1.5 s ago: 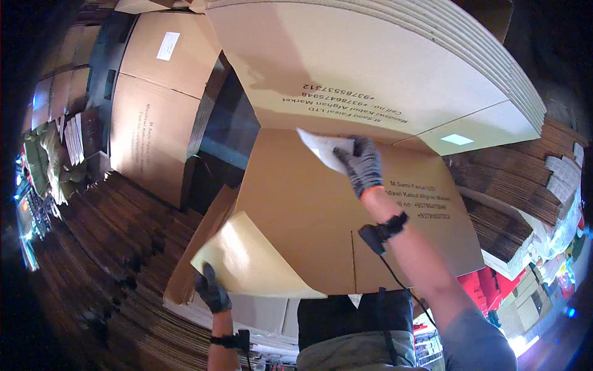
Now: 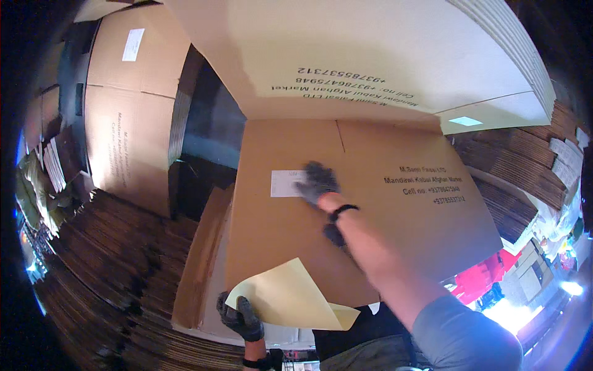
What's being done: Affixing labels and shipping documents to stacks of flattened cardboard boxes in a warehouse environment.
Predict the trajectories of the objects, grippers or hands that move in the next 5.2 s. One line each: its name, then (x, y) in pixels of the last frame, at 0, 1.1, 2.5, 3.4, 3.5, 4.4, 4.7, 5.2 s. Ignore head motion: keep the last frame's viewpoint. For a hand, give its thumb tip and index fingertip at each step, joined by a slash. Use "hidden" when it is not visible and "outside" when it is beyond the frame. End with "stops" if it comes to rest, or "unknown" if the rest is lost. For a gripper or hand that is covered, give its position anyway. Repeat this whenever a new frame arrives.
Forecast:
yellow backing sheet: (289, 299) (320, 188) outside outside outside outside outside hidden
bundle of flattened cardboard boxes: (371, 60) (371, 60) (471, 110) (433, 126) (433, 129) (344, 172) (295, 284) (159, 325)
left hand: (239, 301)/(235, 297) outside/(319, 322) (479, 147)/(509, 101) (460, 175)/(471, 146) (455, 176)/(465, 147) (462, 190)/(464, 171) (416, 299)/(423, 279) (192, 351)/(167, 338)
right hand: (294, 188)/(304, 171) (452, 326)/(461, 243) (501, 142)/(502, 94) (493, 143)/(497, 106) (494, 145)/(497, 107) (466, 166)/(460, 141) (425, 273)/(414, 224) (157, 321)/(140, 296)

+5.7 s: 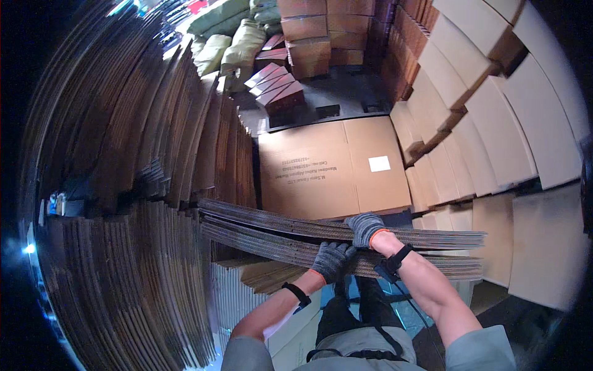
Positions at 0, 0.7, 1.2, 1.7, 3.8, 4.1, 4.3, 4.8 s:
bundle of flattened cardboard boxes: (338, 245) (357, 163) (352, 155) (356, 187) (338, 167) (347, 176) (357, 179) (349, 161)
left hand: (353, 262)/(355, 248) (338, 202)/(335, 183) (334, 200)/(334, 185) (337, 201)/(339, 188) (301, 266)/(298, 267) (309, 278)/(305, 279) (309, 285)/(305, 286) (310, 235)/(309, 222)
right hand: (355, 240)/(350, 225) (344, 178)/(339, 175) (339, 166)/(337, 172) (414, 125)/(412, 118) (406, 243)/(404, 246) (414, 234)/(410, 234) (416, 234)/(409, 232) (413, 216)/(407, 217)

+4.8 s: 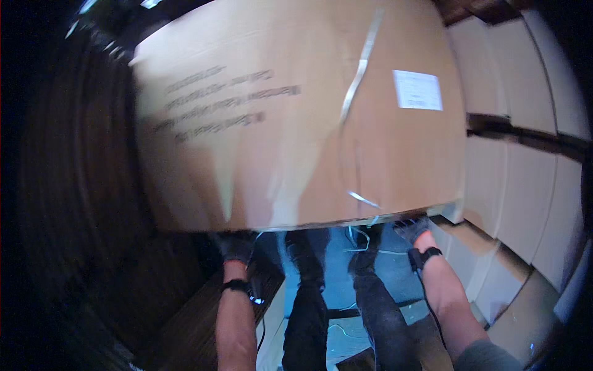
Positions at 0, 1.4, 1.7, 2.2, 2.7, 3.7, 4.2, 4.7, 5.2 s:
bundle of flattened cardboard boxes: (301, 116) (202, 228) stops
bundle of flattened cardboard boxes: hidden (201, 351) (201, 351) (201, 351) (201, 351) (214, 359) outside outside outside
left hand: (235, 234)/(231, 215) outside outside outside outside outside outside outside unknown
right hand: (417, 210)/(405, 207) (363, 322)/(367, 307) outside outside outside outside outside outside unknown

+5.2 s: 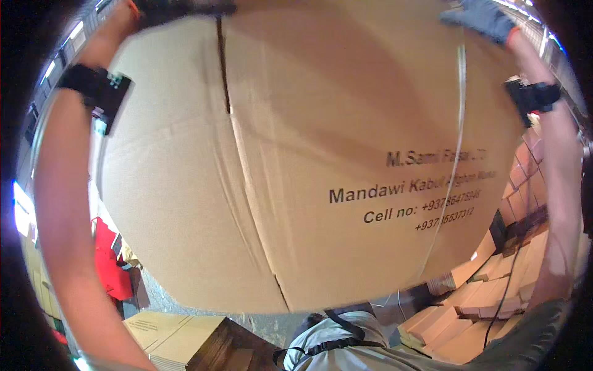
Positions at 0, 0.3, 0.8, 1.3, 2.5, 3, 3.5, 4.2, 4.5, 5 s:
bundle of flattened cardboard boxes: (322, 278) (324, 285) (326, 297) (320, 271) (294, 261) (336, 257) (328, 260) stops
bundle of flattened cardboard boxes: (296, 158) (329, 241) (336, 262) (322, 246) (295, 244) (341, 235) (332, 238) (328, 236) stops
blue utility knife: hidden hidden (427, 278) (361, 249) (276, 230) (393, 228) (382, 230) (392, 226) (382, 227) (378, 194)
left hand: (202, 32)/(214, 23) (256, 219)/(249, 197) (289, 330)/(283, 307) (305, 328)/(298, 312) (308, 307)/(297, 294) (304, 272)/(304, 242) stops
right hand: (442, 19)/outside (420, 164)/(425, 162) (424, 282)/(430, 280) (366, 257)/(368, 253) (290, 243)/(291, 240) (398, 238)/(402, 236) (390, 246)/(394, 244) (400, 239)/(401, 238) (392, 247)/(395, 245) (392, 209)/(393, 209)

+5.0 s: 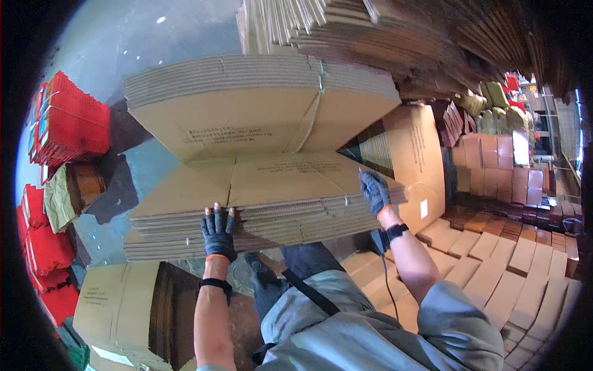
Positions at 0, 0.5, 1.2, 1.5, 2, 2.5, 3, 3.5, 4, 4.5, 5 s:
bundle of flattened cardboard boxes: (264, 237) (263, 212) (227, 228) (208, 207) (213, 194) (191, 218) (206, 232) (224, 248) (246, 264) stops
bundle of flattened cardboard boxes: (264, 198) (268, 168) (235, 194) (215, 181) (199, 155) (172, 181) (246, 211) stops
blue utility knife: (361, 173) (324, 142) (295, 69) stops
sheet of white labels on yellow backing: hidden hidden hidden hidden outside outside outside outside (144, 351) (144, 344) (139, 247)
left hand: (235, 243)/(232, 208) (250, 199)/(237, 164) (227, 224)/(209, 230) (250, 195)/(248, 199) (232, 274)/(225, 272) outside/(191, 367) (191, 366)/(190, 363) (164, 356)/(157, 344) (203, 288)/(198, 273) (189, 284)/(187, 272) (166, 261)/(147, 234)
right hand: (364, 176)/(365, 176) (323, 146)/(326, 140) (269, 141)/(265, 109) (260, 212)/(236, 180) (260, 181)/(226, 150) (208, 200)/(184, 176) (169, 348)/(174, 340) (180, 290)/(169, 280) (195, 286)/(174, 253) (180, 266)/(175, 253) (283, 158)/(280, 167)

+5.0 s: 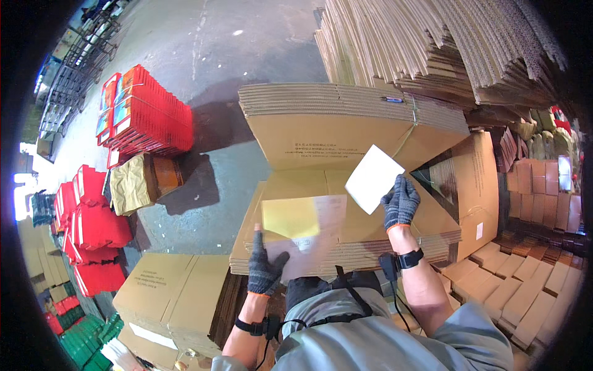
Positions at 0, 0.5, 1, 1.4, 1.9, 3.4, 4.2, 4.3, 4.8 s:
sheet of white labels on yellow backing: (301, 235) (291, 202) (242, 200) (233, 212) (239, 208) (248, 193) (275, 203) (266, 195) (239, 220)
white adhesive label: (373, 178) (299, 193) (295, 198) (295, 197) (293, 201) hidden hidden hidden hidden
white adhesive label: hidden hidden hidden hidden hidden hidden hidden (281, 211) (300, 202)
left hand: (285, 253)/(267, 229) (283, 219)/(288, 224) (249, 233)/(237, 228) (247, 240)/(231, 234) (249, 240)/(233, 233) (246, 237)/(234, 216) (258, 231)/(263, 236) (242, 229)/(254, 230) (238, 248)/(230, 247)
right hand: (398, 176)/(396, 183) (308, 228)/(307, 206) (306, 199)/(308, 201) (299, 197)/(309, 197) (296, 202)/(308, 199) (264, 220)/(258, 200) (280, 226)/(276, 223) (289, 210)/(287, 205) (295, 193)/(300, 192)

